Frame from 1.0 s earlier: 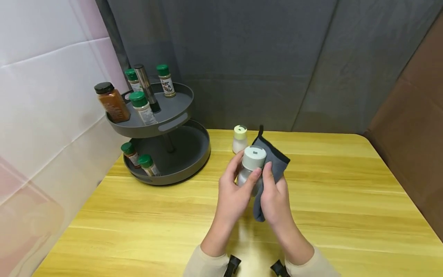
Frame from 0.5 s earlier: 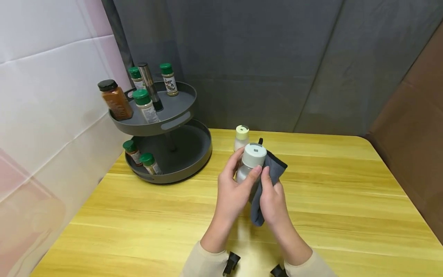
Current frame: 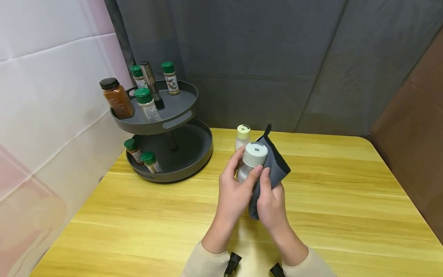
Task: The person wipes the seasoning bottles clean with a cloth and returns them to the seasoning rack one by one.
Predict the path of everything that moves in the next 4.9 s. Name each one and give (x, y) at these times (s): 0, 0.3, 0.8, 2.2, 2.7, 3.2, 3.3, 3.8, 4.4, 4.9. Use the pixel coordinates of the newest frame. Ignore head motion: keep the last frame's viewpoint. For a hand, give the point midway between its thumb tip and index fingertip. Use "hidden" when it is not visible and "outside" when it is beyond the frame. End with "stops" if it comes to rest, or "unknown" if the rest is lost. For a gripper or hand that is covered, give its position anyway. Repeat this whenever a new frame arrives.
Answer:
white seasoning bottle with pale blue cap: (251, 164) (251, 165) (248, 163) (247, 165) (248, 167) (250, 171) (251, 172) (252, 172) (249, 169) (244, 169)
gray cloth with pink lining: (273, 168) (272, 164) (268, 171) (269, 160) (271, 158) (274, 161) (274, 160) (276, 162) (272, 162) (265, 171)
left hand: (245, 156) (244, 157) (243, 155) (243, 161) (242, 162) (245, 165) (246, 166) (247, 166) (244, 163) (240, 161)

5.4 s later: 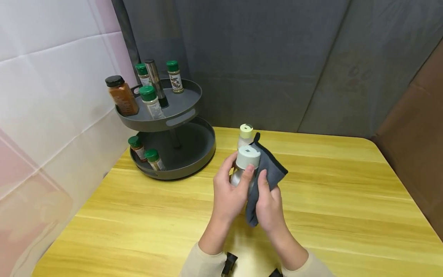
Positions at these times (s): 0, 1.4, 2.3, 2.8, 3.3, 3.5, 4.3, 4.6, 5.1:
gray cloth with pink lining: (267, 171) (280, 176) (274, 181) (270, 184) (268, 183) (275, 176) (275, 176) (271, 182) (266, 189)
right hand: (249, 166) (268, 161) (267, 164) (261, 167) (260, 166) (264, 163) (261, 158) (262, 161) (259, 164)

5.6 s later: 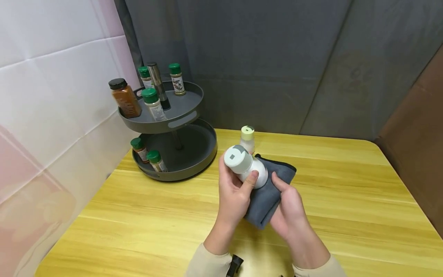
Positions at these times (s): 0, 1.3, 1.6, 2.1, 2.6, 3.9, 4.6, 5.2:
white seasoning bottle with pale blue cap: (246, 166) (247, 167) (256, 168) (256, 171) (257, 171) (251, 166) stops
gray cloth with pink lining: (268, 190) (273, 188) (275, 184) (280, 182) (283, 179) (275, 187) (272, 191) (276, 190)
left hand: (239, 159) (240, 159) (246, 160) (247, 162) (250, 162) (241, 157) stops
right hand: (258, 166) (265, 164) (262, 163) (267, 160) (271, 158) (263, 161) (264, 164) (269, 161)

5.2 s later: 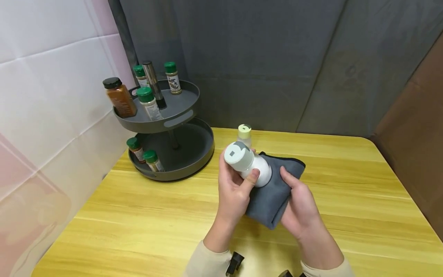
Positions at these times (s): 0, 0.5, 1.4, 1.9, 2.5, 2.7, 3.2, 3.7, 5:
white seasoning bottle with pale blue cap: (248, 164) (249, 165) (246, 156) (244, 147) (247, 148) (245, 143) (250, 147) stops
gray cloth with pink lining: (273, 189) (272, 188) (281, 168) (275, 161) (279, 156) (270, 167) (274, 166) (274, 164) (273, 176)
left hand: (241, 156) (241, 157) (238, 147) (236, 140) (238, 139) (237, 135) (242, 139) stops
right hand: (265, 160) (262, 160) (274, 147) (268, 142) (272, 137) (263, 142) (264, 142) (264, 140) (265, 148)

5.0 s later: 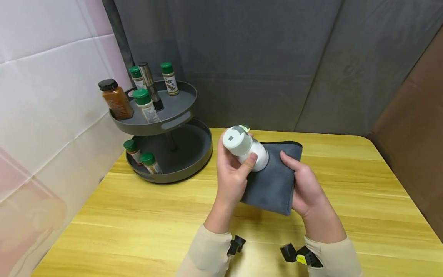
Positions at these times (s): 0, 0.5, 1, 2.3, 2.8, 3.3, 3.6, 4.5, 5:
white seasoning bottle with pale blue cap: (246, 148) (251, 151) (224, 150) (175, 153) (178, 155) (178, 157) stops
white seasoning bottle with yellow cap: (244, 129) (244, 129) (244, 129) (244, 129) (244, 129) (244, 129) (244, 129) (245, 140) (246, 141)
gray cloth with pink lining: (272, 177) (271, 179) (266, 176) (269, 176) (270, 177) (274, 176) (280, 176) (287, 177) (288, 177)
left hand: (240, 141) (244, 144) (219, 144) (170, 149) (171, 145) (188, 143) (208, 150) (234, 138) (235, 140)
right hand: (263, 149) (260, 150) (267, 152) (270, 153) (272, 153) (277, 152) (284, 152) (295, 154) (296, 155)

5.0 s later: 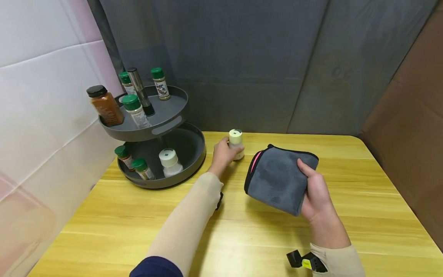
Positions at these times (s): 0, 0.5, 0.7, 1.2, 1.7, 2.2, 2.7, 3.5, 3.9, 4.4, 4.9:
white seasoning bottle with yellow cap: (236, 144) (235, 141) (235, 148) (250, 168) (246, 170) (238, 153) (255, 154) (251, 154) (247, 153) (244, 154) (248, 162)
gray cloth with pink lining: (280, 178) (285, 176) (285, 173) (274, 153) (271, 158) (264, 154) (274, 134) (265, 141) (272, 145) (268, 146) (262, 146)
left hand: (228, 143) (229, 139) (232, 141) (247, 165) (244, 168) (236, 150) (252, 153) (253, 152) (247, 152) (243, 153) (245, 159)
right hand: (287, 156) (292, 154) (288, 151) (260, 161) (254, 167) (249, 156) (260, 143) (260, 153) (264, 155) (255, 153) (256, 156)

